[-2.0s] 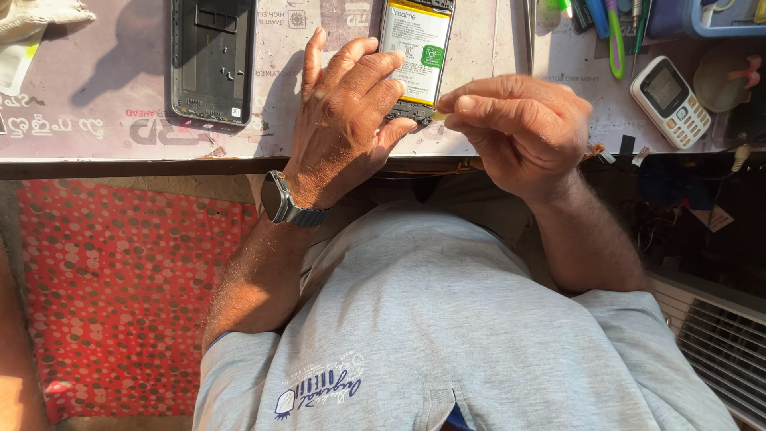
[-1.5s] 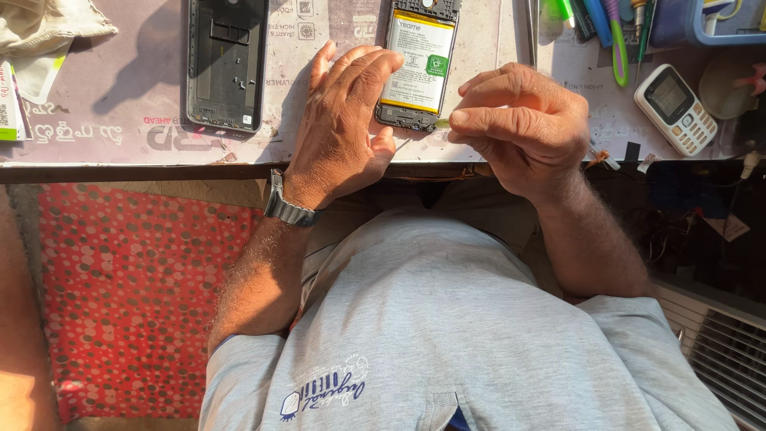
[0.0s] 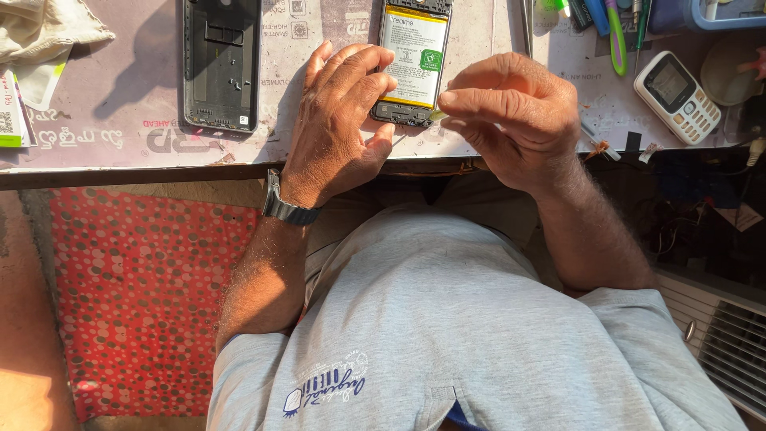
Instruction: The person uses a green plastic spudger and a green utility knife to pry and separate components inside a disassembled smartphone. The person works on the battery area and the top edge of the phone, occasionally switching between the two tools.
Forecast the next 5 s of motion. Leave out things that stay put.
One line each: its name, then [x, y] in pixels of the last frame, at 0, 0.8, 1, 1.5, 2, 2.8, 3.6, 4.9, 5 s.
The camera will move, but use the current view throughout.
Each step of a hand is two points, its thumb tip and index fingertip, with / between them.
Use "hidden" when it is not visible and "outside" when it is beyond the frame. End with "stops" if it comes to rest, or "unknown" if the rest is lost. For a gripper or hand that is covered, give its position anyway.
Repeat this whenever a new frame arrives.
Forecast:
slim yellow-green screwdriver: [440, 115] [441, 111] [441, 113] [439, 113] [435, 118] [441, 109] [442, 112] [488, 80] [490, 78]
left hand: [387, 129]/[389, 88] [388, 130]/[388, 90] [388, 129]/[388, 91] [387, 129]/[387, 90] [389, 129]/[387, 91] [394, 132]/[394, 97] [398, 130]/[393, 105] [239, 90]/[242, 86] [301, 94]/[294, 90]
right hand: [441, 120]/[443, 97] [440, 115]/[441, 98] [441, 120]/[441, 106] [442, 118]/[440, 100] [440, 130]/[440, 113] [446, 112]/[440, 92] [452, 111]/[453, 96] [494, 85]/[518, 38] [503, 81]/[522, 40]

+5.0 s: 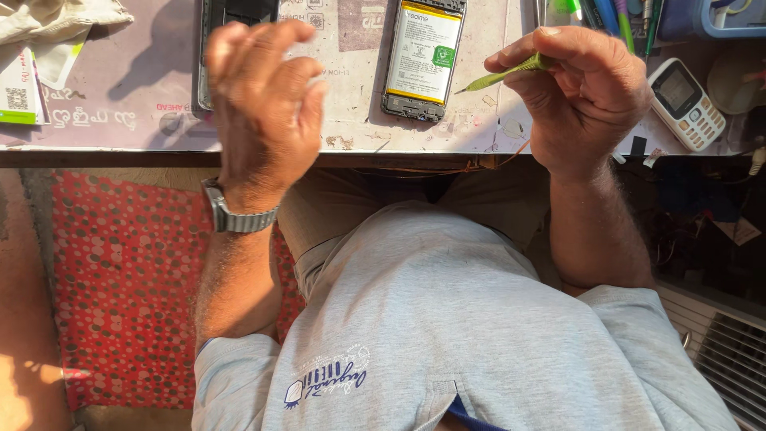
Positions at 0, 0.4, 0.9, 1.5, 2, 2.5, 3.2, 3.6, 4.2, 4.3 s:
opened smartphone with exposed battery: [426, 43] [426, 43] [443, 4] [426, 45] stops
slim yellow-green screwdriver: [509, 73] [508, 52] outside outside outside outside outside [526, 2] [579, 69] [509, 12]
small black plastic speaker cover: [413, 109] [413, 109] [419, 114] [426, 120] hidden hidden [420, 113] stops
left hand: [321, 83]/[314, 79] [445, 112]/[420, 52] [458, 56]/outside [438, 97]/[410, 36] [440, 160]/[454, 82] [454, 125]/[430, 60] [436, 89]/[409, 44] [407, 75]/[403, 57] [397, 140]/[390, 114] [398, 132]/[397, 110]
right hand: [521, 76]/[542, 36] [511, 47]/[540, 15] outside outside outside outside outside outside [522, 16]/outside [506, 19]/outside

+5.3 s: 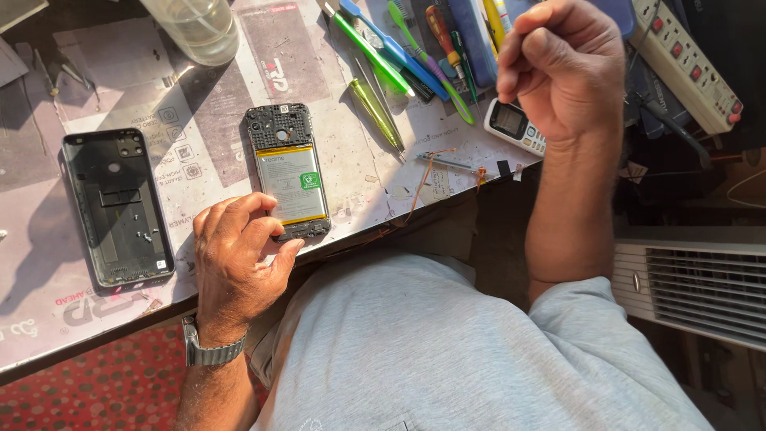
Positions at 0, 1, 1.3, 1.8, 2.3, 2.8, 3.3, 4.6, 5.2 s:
green utility knife: [373, 56] [373, 56] [355, 43] [392, 165] [350, 204] [352, 207] [350, 185] [345, 174] [346, 171]
right hand: [525, 32]/[519, 25] [400, 71]/[406, 53] [383, 76]/[389, 60] [425, 175]/[408, 149] [345, 200]/[333, 192] [350, 214]/[337, 200] [355, 193]/[348, 187] [350, 180]/[338, 183] [351, 178]/[343, 178]

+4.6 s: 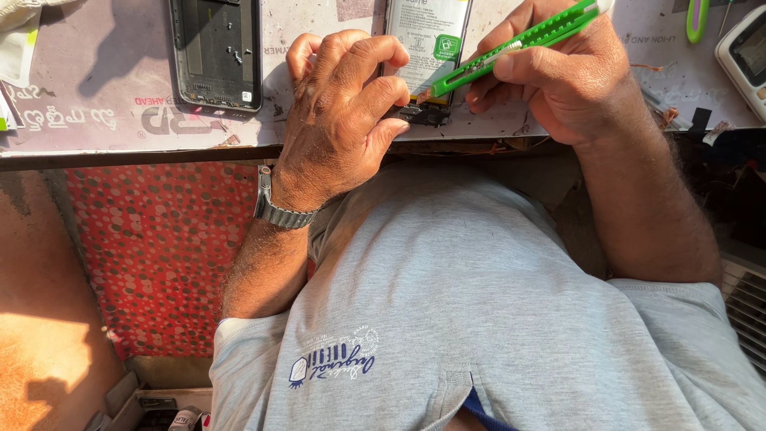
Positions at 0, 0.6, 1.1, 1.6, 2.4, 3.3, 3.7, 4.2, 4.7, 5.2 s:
green utility knife: [517, 47] [520, 44] [522, 44] [535, 35] [535, 41] [614, 55] [602, 58] [530, 170] [538, 144] [562, 133]
small black plastic speaker cover: [420, 114] [412, 115] [383, 78] [310, 45] [176, 12] [192, 38] stops
left hand: [405, 127]/[396, 108] [407, 130]/[389, 106] [387, 102]/[360, 67] [277, 67]/[296, 57] [206, 40]/[163, 21] [384, 121]/[378, 101] [380, 105]/[381, 98] [367, 99]/[375, 93] stops
right hand: [510, 62]/[490, 63] [511, 59]/[499, 56] [514, 60]/[503, 57] [524, 46]/[511, 45] [528, 44]/[518, 40] [589, 58]/[597, 33] [572, 56]/[595, 34] [495, 158]/[504, 144] [505, 135]/[522, 124] [528, 124]/[546, 116]

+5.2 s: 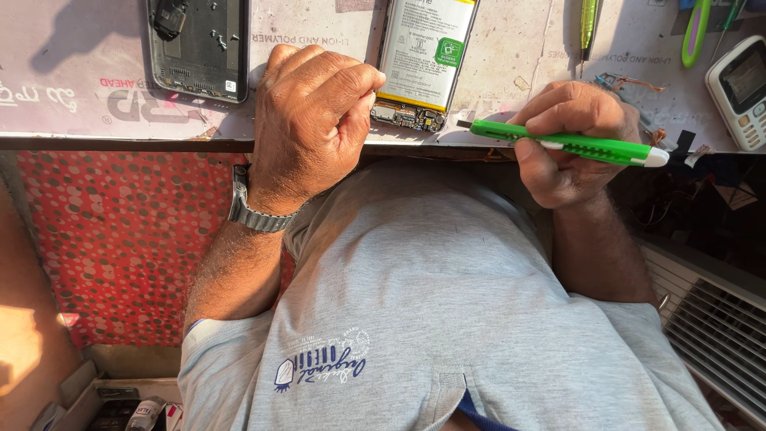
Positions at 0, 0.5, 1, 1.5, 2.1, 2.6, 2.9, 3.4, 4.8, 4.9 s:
slim yellow-green screwdriver: [589, 26] [589, 26] [589, 26] [589, 26] [589, 26] [589, 26] outside hidden hidden hidden
green utility knife: [566, 142] [567, 136] [575, 121] [567, 33] [677, 13] outside stops
left hand: [368, 90]/[377, 81] [368, 92]/[375, 84] [379, 83]/[376, 53] [463, 84]/[419, 2] [439, 88]/[405, 16] [439, 71]/outside [439, 72]/outside [443, 80]/outside [455, 58]/outside [455, 58]/outside
right hand: [529, 128]/[549, 121] [533, 126]/[550, 116] [538, 104]/[567, 92] [513, 22]/[548, 5] [628, 35]/outside outside outside outside outside outside

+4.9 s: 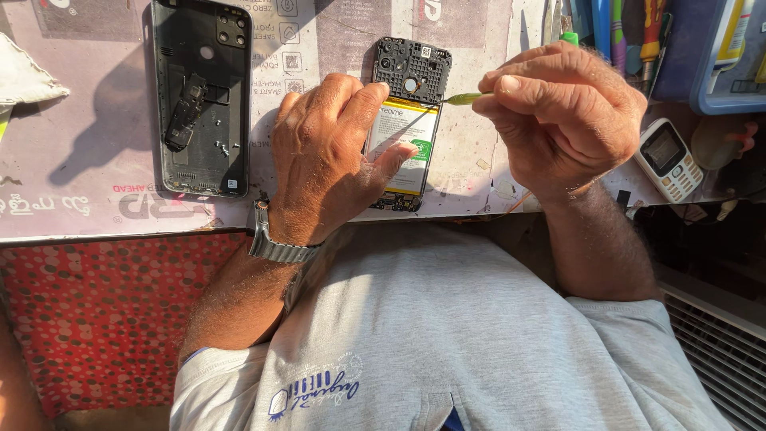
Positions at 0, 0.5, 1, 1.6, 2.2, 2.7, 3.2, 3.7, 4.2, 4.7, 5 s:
slim yellow-green screwdriver: [479, 98] [479, 99] [476, 101] [484, 105] [487, 103] [489, 107] [491, 107] [488, 111] [487, 110] [482, 108] [485, 97]
left hand: [427, 155]/[381, 89] [427, 153]/[380, 86] [421, 156]/[383, 89] [428, 154]/[395, 79] [426, 151]/[393, 71] [427, 151]/[391, 69] [426, 147]/[394, 70] [426, 150]/[392, 70] [426, 147]/[392, 68] [423, 149]/[391, 67] [418, 144]/[385, 66]
right hand: [468, 105]/[495, 82] [470, 112]/[488, 80] [467, 98]/[477, 72] [472, 94]/[486, 61] [475, 86]/[483, 57] [473, 86]/[480, 59] [473, 87]/[480, 59] [472, 88]/[478, 61] [471, 87]/[475, 62] [463, 94]/[467, 63] [471, 74]/[476, 46]

